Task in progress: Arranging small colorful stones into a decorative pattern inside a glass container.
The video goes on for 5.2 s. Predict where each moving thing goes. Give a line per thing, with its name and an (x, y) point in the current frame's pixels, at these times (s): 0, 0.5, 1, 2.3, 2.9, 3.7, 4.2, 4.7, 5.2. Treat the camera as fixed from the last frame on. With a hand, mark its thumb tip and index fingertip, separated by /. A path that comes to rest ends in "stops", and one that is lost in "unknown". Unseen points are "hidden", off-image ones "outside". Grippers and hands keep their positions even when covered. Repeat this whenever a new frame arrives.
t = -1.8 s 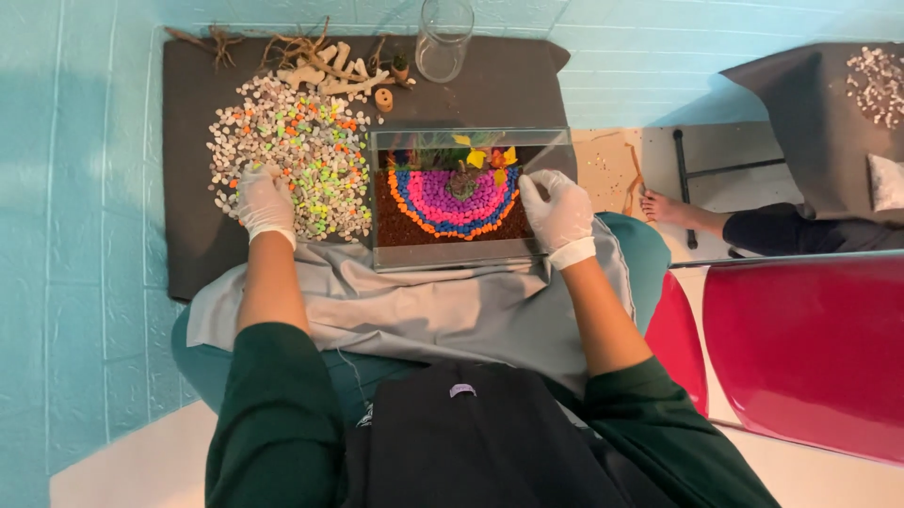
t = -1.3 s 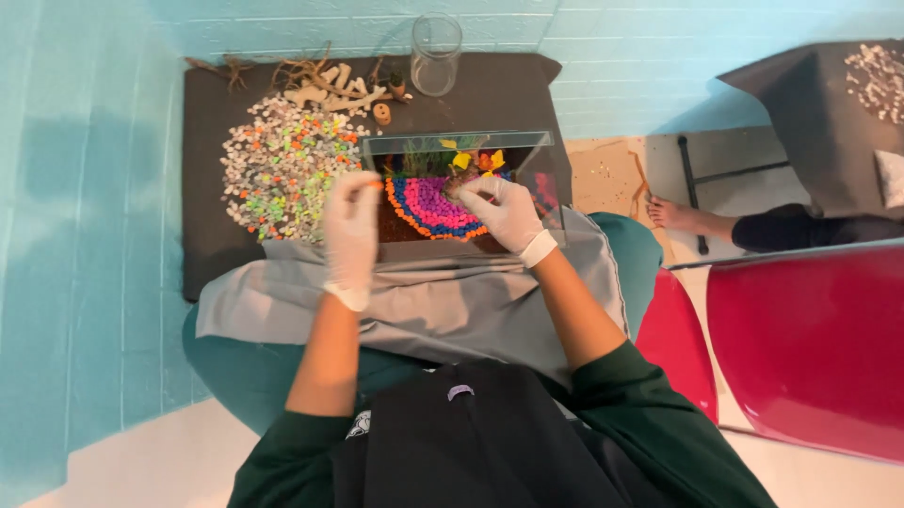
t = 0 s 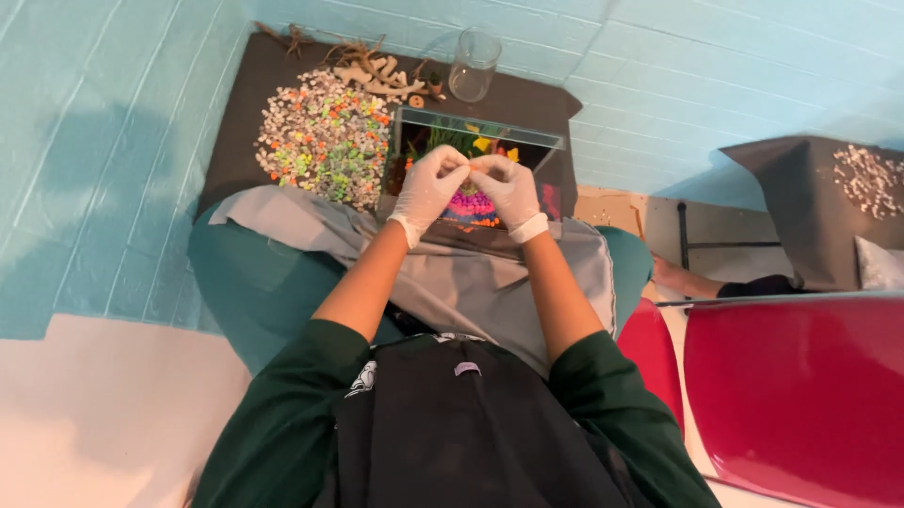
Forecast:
left hand: (476, 175)/(473, 167) (470, 163)/(470, 160) (329, 110)/(334, 108) (335, 115)/(339, 117) (337, 116)/(339, 119) (336, 116)/(339, 120) (333, 118)/(338, 121) (334, 119)/(338, 121) (308, 119)/(314, 107)
right hand: (462, 176)/(467, 163) (471, 171)/(476, 163) (528, 204)/(533, 203) (517, 190)/(523, 183) (519, 187)/(528, 187) (517, 179)/(533, 179) (519, 176)/(532, 180) (519, 179)/(532, 180) (534, 202)/(531, 193)

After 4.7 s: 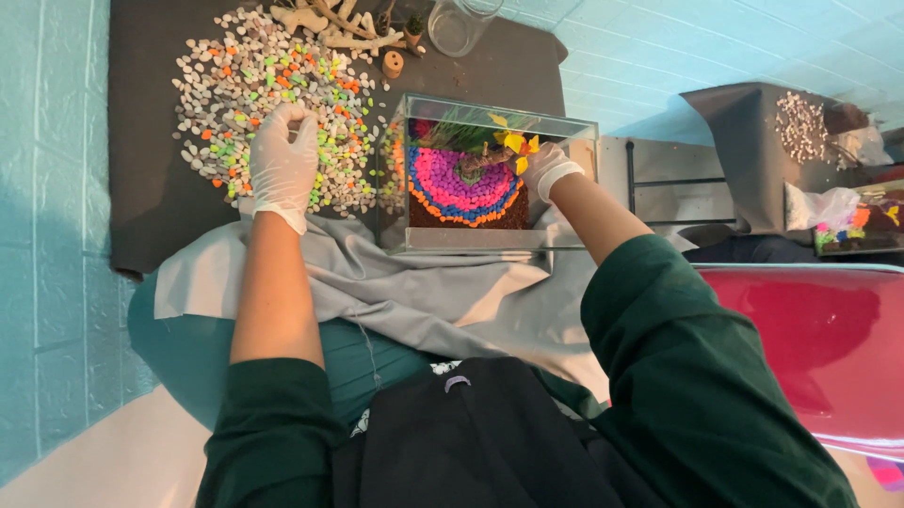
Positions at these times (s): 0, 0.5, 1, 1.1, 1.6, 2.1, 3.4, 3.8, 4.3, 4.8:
left hand: (312, 122)/(317, 124) (273, 122)/(279, 105) (261, 40)/(264, 28) (276, 55)/(287, 63) (274, 87)/(273, 84) (472, 114)/(481, 109) (428, 130)/(433, 101) stops
right hand: (528, 168)/(538, 165) (548, 198)/(541, 183) (520, 207)/(518, 206) (521, 206)/(521, 204) (519, 197)/(520, 197) (544, 146)/(546, 139) (524, 189)/(534, 172) (525, 220)/(544, 176) (539, 178)/(538, 175) (541, 165)/(538, 178)

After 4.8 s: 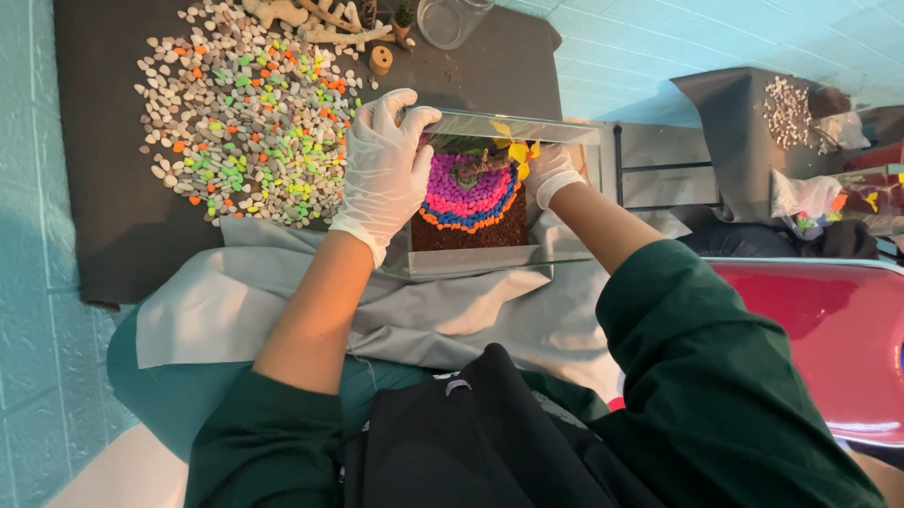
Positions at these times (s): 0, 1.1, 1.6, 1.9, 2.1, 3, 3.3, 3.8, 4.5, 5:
small orange stone: hidden hidden hidden hidden hidden (227, 125) (227, 125) (230, 121) (558, 206) (548, 210)
left hand: (421, 148)/(433, 119) (349, 98)/(355, 71) (343, 100)/(352, 69) (338, 98)/(349, 68) (337, 101)/(348, 69) (216, 123)/(223, 117) (227, 133)/(220, 123) (240, 121)/(232, 114) (529, 202)/(528, 192) (517, 203)/(512, 202)
right hand: (536, 166)/(533, 179) (533, 189)/(538, 174) (527, 209)/(538, 188) (528, 196)/(537, 192) (528, 196)/(535, 191) (510, 211)/(507, 205) (502, 207)/(503, 198) (515, 205)/(514, 195) (521, 219)/(529, 205) (512, 211)/(520, 205)

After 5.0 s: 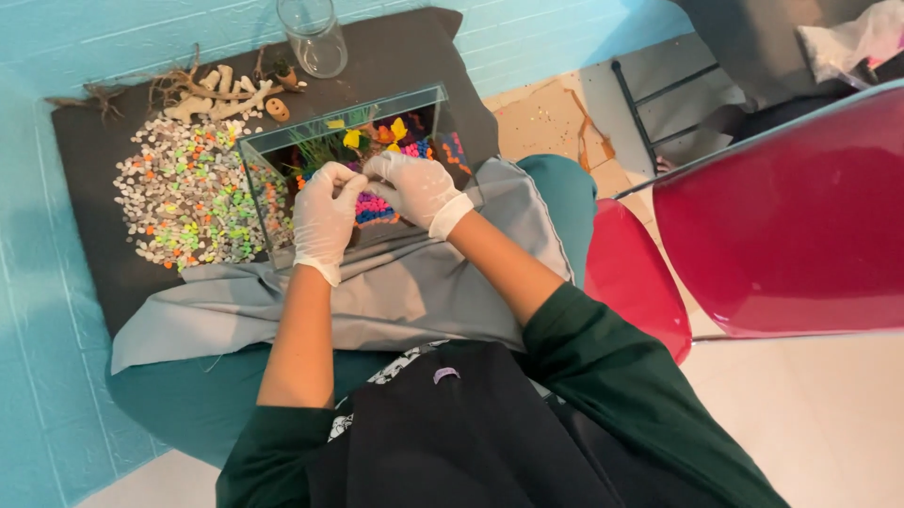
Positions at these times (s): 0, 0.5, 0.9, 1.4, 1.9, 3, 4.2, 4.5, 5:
left hand: (363, 179)/(359, 180) (361, 184)/(359, 190) (361, 184)/(359, 189) (254, 171)/(265, 179) (202, 194)/(208, 194) (197, 204)/(210, 214) (244, 199)/(251, 196) (258, 183)/(257, 183) (229, 159)/(238, 165)
right hand: (368, 187)/(371, 180) (365, 186)/(370, 179) (366, 189)/(363, 178) (412, 161)/(410, 157) (424, 189)/(427, 168) (442, 159)/(446, 154) (370, 189)/(382, 184) (377, 186)/(385, 181) (368, 172)/(370, 168)

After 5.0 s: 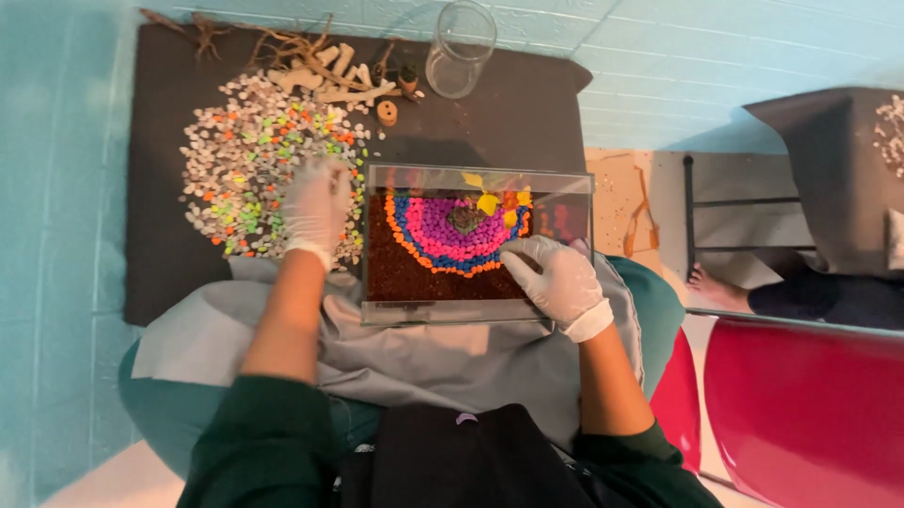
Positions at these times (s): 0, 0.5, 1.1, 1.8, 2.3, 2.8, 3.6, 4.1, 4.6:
left hand: (342, 174)/(347, 180) (442, 232)/(446, 226) (403, 209)/(394, 216) (390, 208)/(385, 208) (377, 211)/(380, 212) (375, 211)/(377, 211) (374, 209)/(376, 209) (371, 209)/(377, 211) (175, 199)/(176, 190)
right hand: (499, 256)/(499, 249) (461, 244)/(460, 229) (533, 249)/(537, 238) (545, 222)/(552, 212) (527, 203)/(541, 210) (554, 226)/(545, 215) (554, 239)/(556, 224) (549, 222)/(547, 219) (533, 230)/(542, 228)

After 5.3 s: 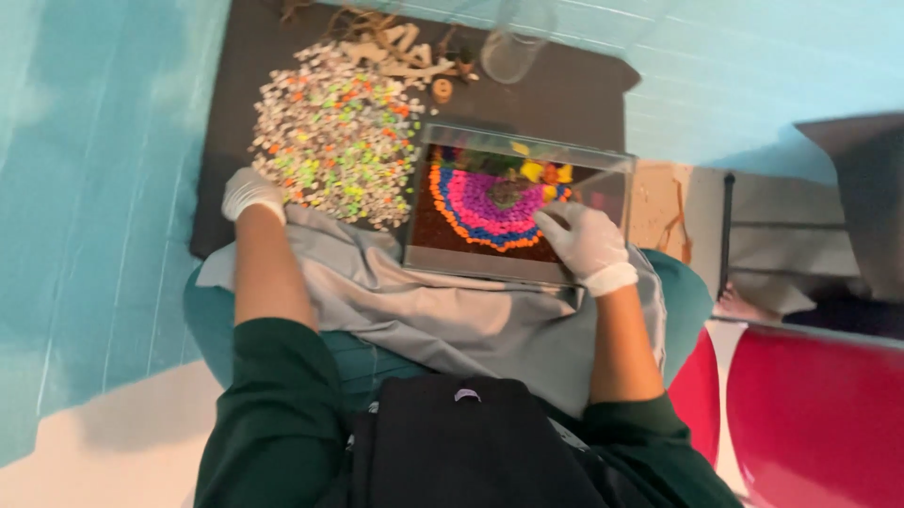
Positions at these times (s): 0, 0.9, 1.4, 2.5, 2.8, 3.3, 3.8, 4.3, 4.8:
small orange stone: hidden (425, 150) (487, 180) (494, 246) hidden hidden hidden hidden hidden
left hand: (276, 196)/(263, 189) (419, 152)/(422, 142) (484, 172)/(478, 166) (396, 131)/(394, 135) (358, 155)/(360, 150) (383, 202)/(387, 204) (385, 199)/(385, 203) (377, 194)/(378, 198) (391, 198)/(384, 197)
right hand: (535, 219)/(540, 210) (545, 207)/(543, 200) (486, 188)/(486, 173) (500, 251)/(502, 246) (482, 228)/(488, 221) (477, 219)/(482, 213) (482, 222)/(488, 217) stops

